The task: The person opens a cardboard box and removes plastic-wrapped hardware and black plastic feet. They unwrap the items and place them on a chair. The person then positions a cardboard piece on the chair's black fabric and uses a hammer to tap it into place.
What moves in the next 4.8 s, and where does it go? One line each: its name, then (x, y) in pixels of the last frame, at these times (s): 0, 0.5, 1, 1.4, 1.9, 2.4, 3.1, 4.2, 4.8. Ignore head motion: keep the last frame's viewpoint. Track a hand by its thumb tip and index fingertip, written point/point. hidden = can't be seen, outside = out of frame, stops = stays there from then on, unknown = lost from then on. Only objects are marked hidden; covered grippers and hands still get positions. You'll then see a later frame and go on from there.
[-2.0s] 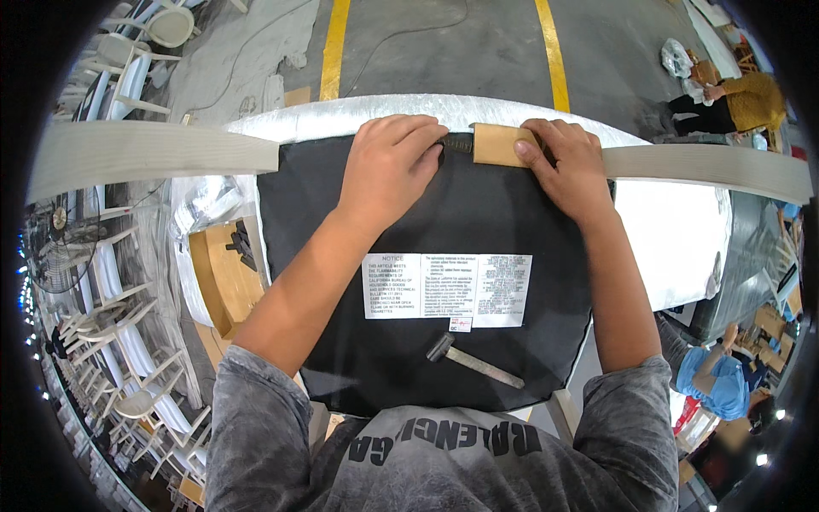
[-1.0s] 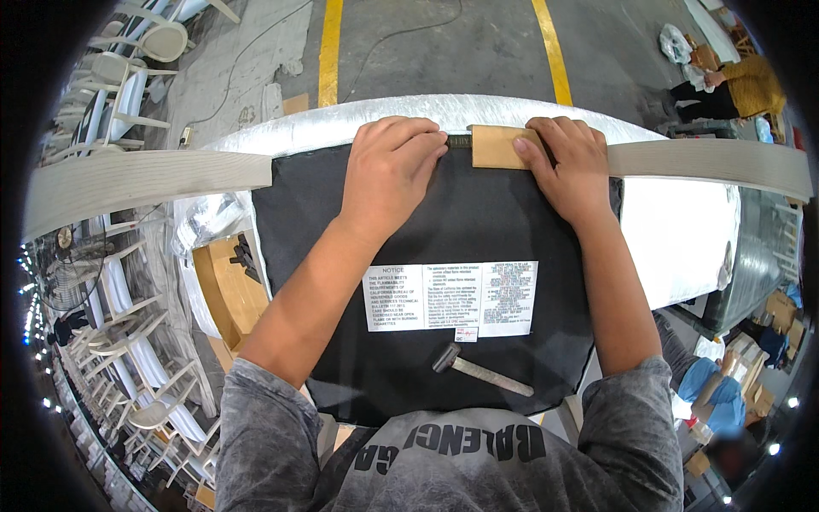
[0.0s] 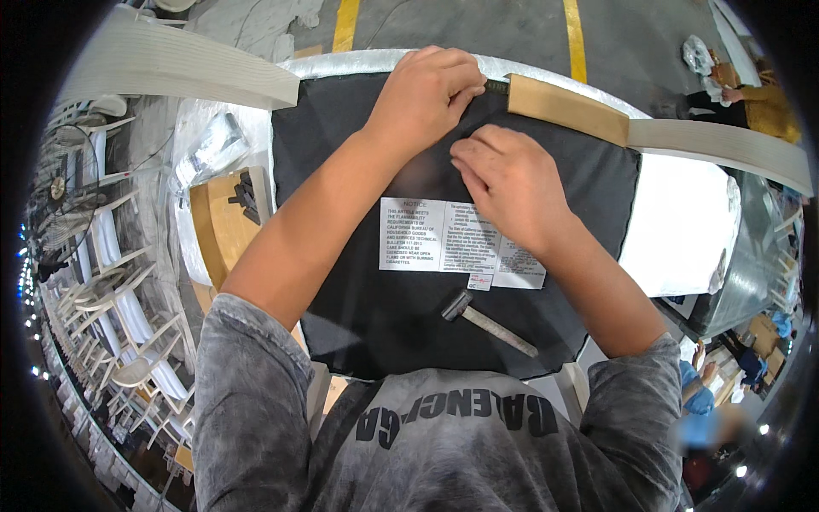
folded brown cardboard piece: (568, 109) (526, 179) (488, 261) stops
left hand: (475, 89)/(477, 78) (471, 88)/(472, 80) (479, 87)/(476, 80) (481, 87)/(478, 80) (479, 90)/(477, 80) (472, 89)/(470, 78) (454, 89)/(450, 81) (474, 90)/(474, 83) (475, 90)/(476, 83)
right hand: (476, 161)/(476, 147) (514, 208)/(522, 153) (462, 176)/(467, 168) (452, 166)/(458, 162) (447, 165)/(452, 156) (448, 156)/(455, 150) (525, 110)/(524, 102) (514, 78)/(514, 55) (516, 82)/(513, 61)

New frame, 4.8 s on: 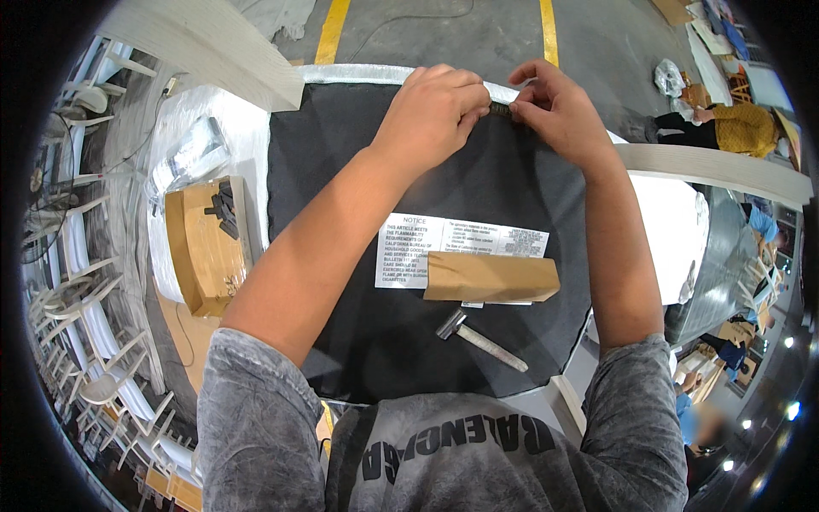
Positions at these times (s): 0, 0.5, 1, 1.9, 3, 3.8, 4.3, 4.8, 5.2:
small hammer: (479, 340) (479, 340) (479, 340) (479, 340) (479, 340) (561, 294) (536, 134) (586, 131) (571, 134)
right hand: (517, 106)/(516, 86) (519, 106)/(517, 87) (513, 103)/(512, 93) (514, 108)/(516, 108) (525, 106)/(526, 110) (540, 297)/(545, 266) (545, 154)/(552, 129) (561, 153)/(574, 126) (554, 153)/(563, 132)

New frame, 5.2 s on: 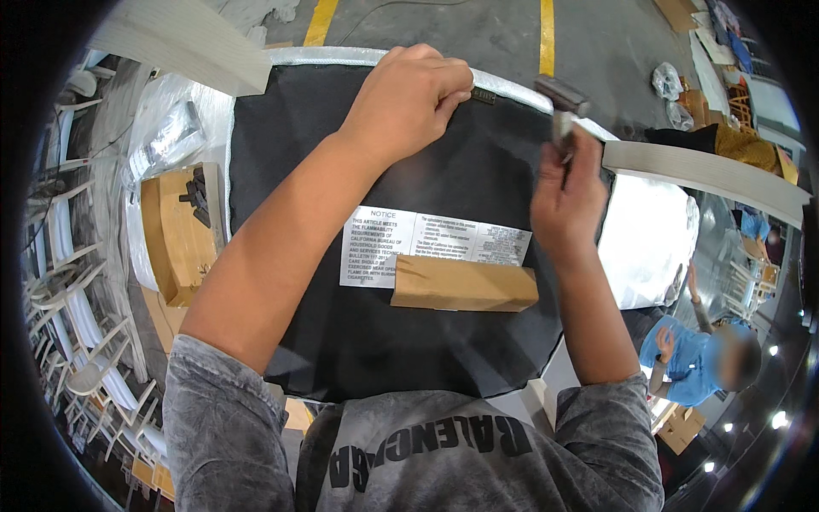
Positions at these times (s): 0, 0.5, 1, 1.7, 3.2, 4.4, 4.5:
small hammer: (562, 125) (536, 130) (523, 196) (530, 190) (498, 194) stops
left hand: (463, 93)/(463, 86) (465, 90)/(463, 84) (205, 229)/(206, 239) (212, 263)/(207, 264) (182, 241)/(182, 243) (212, 268)/(205, 273) (214, 267)/(206, 272)
right hand: (541, 145)/(553, 123) (532, 155)/(543, 133) (530, 212)/(538, 199) (531, 203)/(540, 193) (475, 191)/(474, 186) (497, 201)/(495, 197) (496, 201)/(495, 197)

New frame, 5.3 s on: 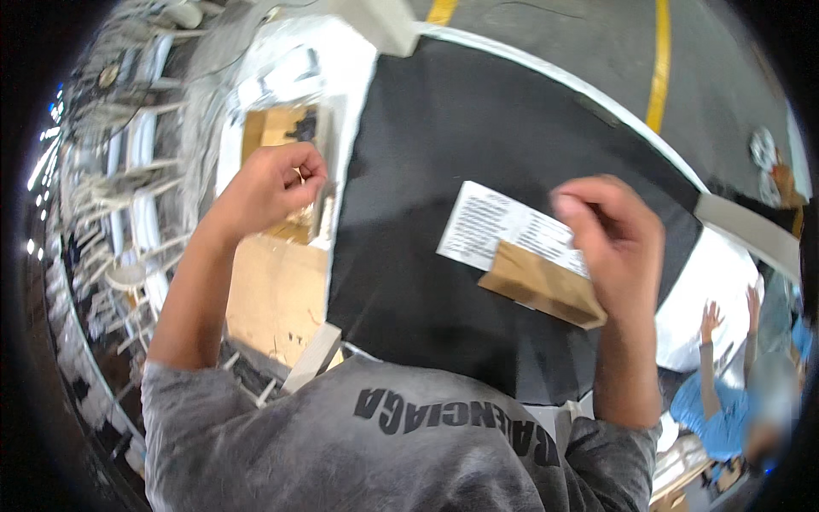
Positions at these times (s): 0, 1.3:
left hand: (315, 183)/(313, 182) (560, 104)/(581, 92)
right hand: (566, 205)/(566, 199) (618, 113)/(614, 114)

